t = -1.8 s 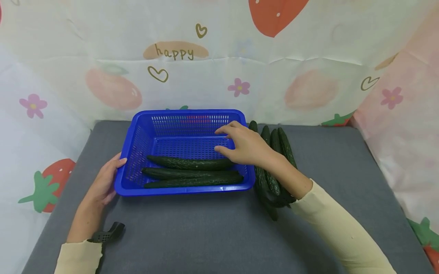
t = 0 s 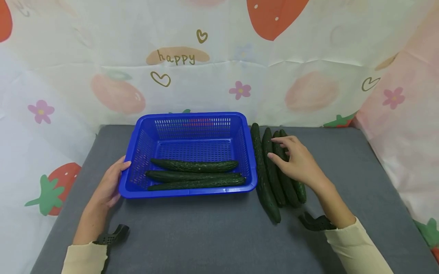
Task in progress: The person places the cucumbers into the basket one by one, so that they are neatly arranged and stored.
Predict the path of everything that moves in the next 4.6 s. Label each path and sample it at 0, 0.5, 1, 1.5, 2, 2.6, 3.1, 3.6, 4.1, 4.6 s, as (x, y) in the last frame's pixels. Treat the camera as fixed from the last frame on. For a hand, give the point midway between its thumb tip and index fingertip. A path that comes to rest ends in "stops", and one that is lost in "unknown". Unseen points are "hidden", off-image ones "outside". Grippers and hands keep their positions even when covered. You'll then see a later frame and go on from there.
dark green cucumber: (293, 165) (293, 165) (293, 165) (293, 165) (293, 165) (295, 161) (295, 163) (299, 158) (298, 153) (286, 147)
right hand: (264, 147) (273, 152) (282, 155) (288, 158) (286, 161) (286, 163) (288, 165) (292, 161) (291, 156) (281, 154)

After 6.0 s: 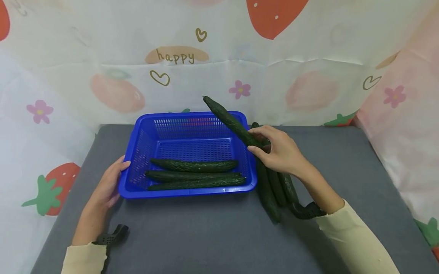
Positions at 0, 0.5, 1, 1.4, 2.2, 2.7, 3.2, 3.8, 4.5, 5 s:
dark green cucumber: (238, 129) (220, 127) (202, 128) (192, 135) (194, 150) stops
right hand: (245, 141) (229, 137) (214, 136) (207, 138) (203, 139) (215, 140) (228, 139) (252, 140) (271, 147) (275, 153)

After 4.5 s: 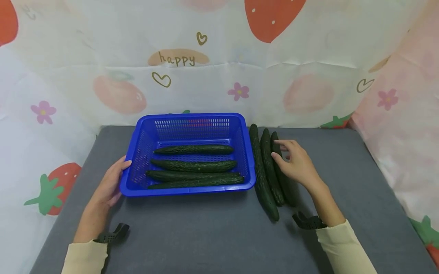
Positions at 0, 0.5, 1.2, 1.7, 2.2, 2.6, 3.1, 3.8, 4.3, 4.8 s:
dark green cucumber: (281, 170) (281, 170) (281, 170) (281, 167) (283, 168) (285, 169) (288, 169) (289, 165) (283, 148) (267, 137)
right hand: (268, 147) (273, 153) (272, 158) (273, 161) (276, 165) (277, 167) (282, 168) (282, 166) (278, 155) (268, 148)

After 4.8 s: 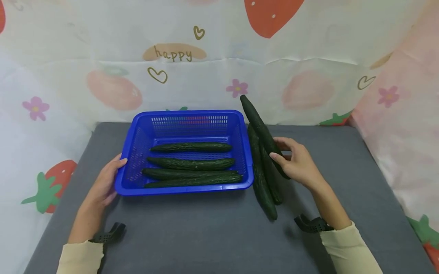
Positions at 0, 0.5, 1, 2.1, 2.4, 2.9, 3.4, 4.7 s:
dark green cucumber: (265, 136) (245, 130) (231, 126) (193, 134) (191, 165) stops
right hand: (266, 146) (255, 142) (242, 135) (206, 136) (199, 132) (207, 140) (215, 141) (243, 138)

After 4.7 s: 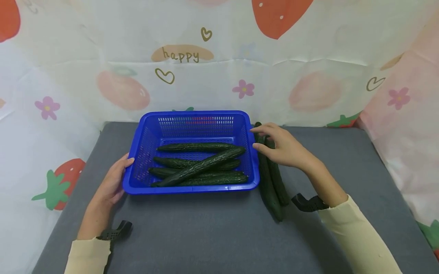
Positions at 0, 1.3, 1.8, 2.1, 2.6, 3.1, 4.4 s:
dark green cucumber: (274, 167) (274, 167) (276, 166) (275, 164) (280, 167) (284, 171) (255, 135)
right hand: (249, 139) (266, 155) (269, 156) (268, 157) (270, 161) (272, 162) (260, 142)

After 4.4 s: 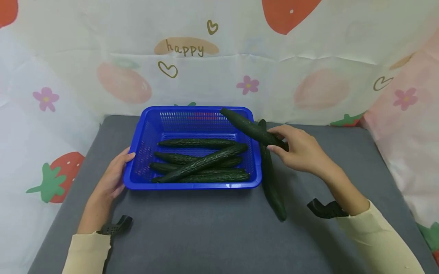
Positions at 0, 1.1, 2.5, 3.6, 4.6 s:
dark green cucumber: (259, 133) (203, 129) (198, 148) stops
right hand: (263, 140) (214, 133) (232, 131) (252, 134) (263, 143)

